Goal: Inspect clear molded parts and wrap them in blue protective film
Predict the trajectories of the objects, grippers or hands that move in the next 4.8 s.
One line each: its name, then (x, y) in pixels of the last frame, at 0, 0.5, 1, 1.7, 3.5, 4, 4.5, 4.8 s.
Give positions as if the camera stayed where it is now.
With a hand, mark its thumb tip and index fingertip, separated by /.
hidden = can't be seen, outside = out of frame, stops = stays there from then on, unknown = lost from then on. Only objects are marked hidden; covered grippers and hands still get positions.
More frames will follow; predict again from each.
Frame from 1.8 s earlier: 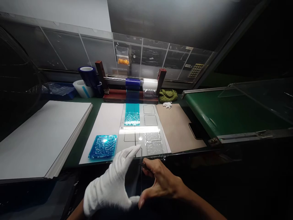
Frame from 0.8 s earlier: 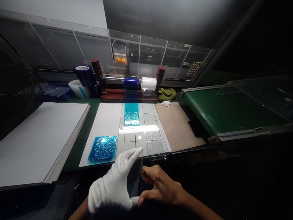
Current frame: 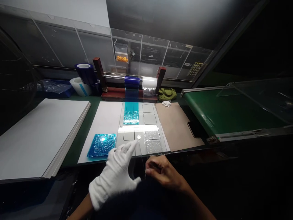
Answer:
clear molded plastic panel: (139, 160) (128, 151) (140, 141) (143, 135) (149, 119) stops
slim utility knife: (149, 169) (183, 142) (179, 136) stops
blue protective film strip: (132, 103) (132, 103) (132, 103) (132, 103) hidden (131, 105) (131, 121) (131, 121)
blue film-covered panel: (131, 117) (131, 117) (131, 117) (131, 117) hidden (130, 123) (131, 160) (131, 160)
left hand: (136, 173)/(134, 140) (136, 163)/(123, 136) (151, 145)/(134, 127) (152, 135)/(136, 124) unknown
right hand: (146, 174)/(149, 176) (185, 146)/(181, 142) (165, 139)/(168, 126) (156, 136)/(156, 119) (163, 133)/(162, 127) (138, 123)/(138, 129) (138, 162)/(141, 172) (136, 161)/(139, 170)

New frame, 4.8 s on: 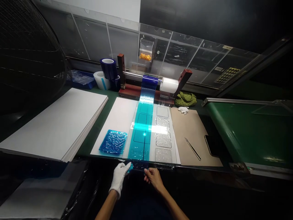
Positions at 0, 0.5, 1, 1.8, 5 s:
slim utility knife: (193, 149) (191, 146) (180, 149) (174, 149) (186, 138)
blue protective film strip: (144, 122) (145, 114) stops
blue film-covered panel: (139, 164) (139, 151) stops
left hand: (131, 162)/(123, 170) (137, 172)/(133, 177) (150, 155)/(154, 149) (154, 157)/(155, 150) (161, 132)/(158, 129)
right hand: (144, 167)/(146, 177) (187, 149)/(185, 148) (178, 145)/(175, 145) (171, 146)/(168, 149) (183, 135)/(180, 136)

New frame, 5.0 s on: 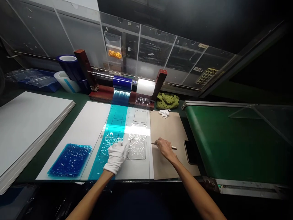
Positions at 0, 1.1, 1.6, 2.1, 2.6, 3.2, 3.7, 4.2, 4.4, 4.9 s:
slim utility knife: (165, 145) (156, 147) (152, 160) (148, 166) (121, 162) (117, 159) (142, 168) (127, 172) (126, 168) (117, 138)
blue film-covered panel: (101, 169) (101, 169) (101, 169) (101, 169) (103, 170) (104, 172) (102, 173) (69, 162) (73, 161) (68, 162)
film-covered clear panel: (137, 149) hidden hidden hidden (116, 128) stops
right hand: (158, 144)/(156, 145) (152, 145)/(149, 144) (152, 160)/(150, 159) (146, 167)/(146, 164) (116, 160)/(107, 158) (110, 160)/(104, 158) (139, 166)/(132, 162) (128, 174)/(121, 167) (128, 171)/(120, 163) (114, 137)/(107, 135)

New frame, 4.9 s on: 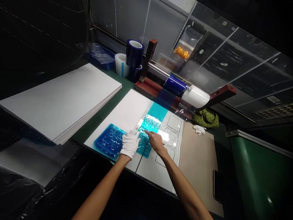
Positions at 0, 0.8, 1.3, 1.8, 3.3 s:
slim utility knife: (154, 137) (171, 146) (158, 160) (162, 163) (179, 158)
film-covered clear panel: (143, 145) (143, 145) (143, 145) (134, 150) (123, 139)
left hand: (140, 138)/(139, 133) (140, 137)/(137, 132) (137, 159)/(139, 157) (131, 153)/(127, 161) (171, 153)/(174, 138)
right hand: (152, 136)/(145, 130) (169, 144)/(162, 140) (158, 161)/(152, 155) (162, 169)/(159, 161) (183, 157)/(181, 156)

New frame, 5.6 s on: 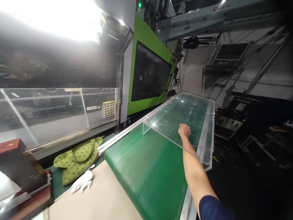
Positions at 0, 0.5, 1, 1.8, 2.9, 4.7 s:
clear molded panel pair with sprue: (179, 131) (154, 148) hidden hidden hidden hidden
right hand: (180, 125)/(181, 127) (156, 142)/(154, 144) unknown

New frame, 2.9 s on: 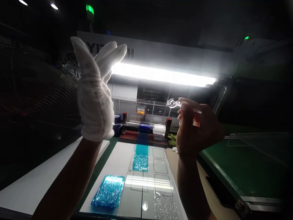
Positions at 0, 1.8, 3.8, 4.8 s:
clear molded panel pair with sprue: (171, 104) (148, 145) (156, 113) (148, 155)
right hand: (183, 106)/(178, 102) (155, 149)/(152, 149) (165, 121)/(162, 119) (161, 178)/(160, 137)

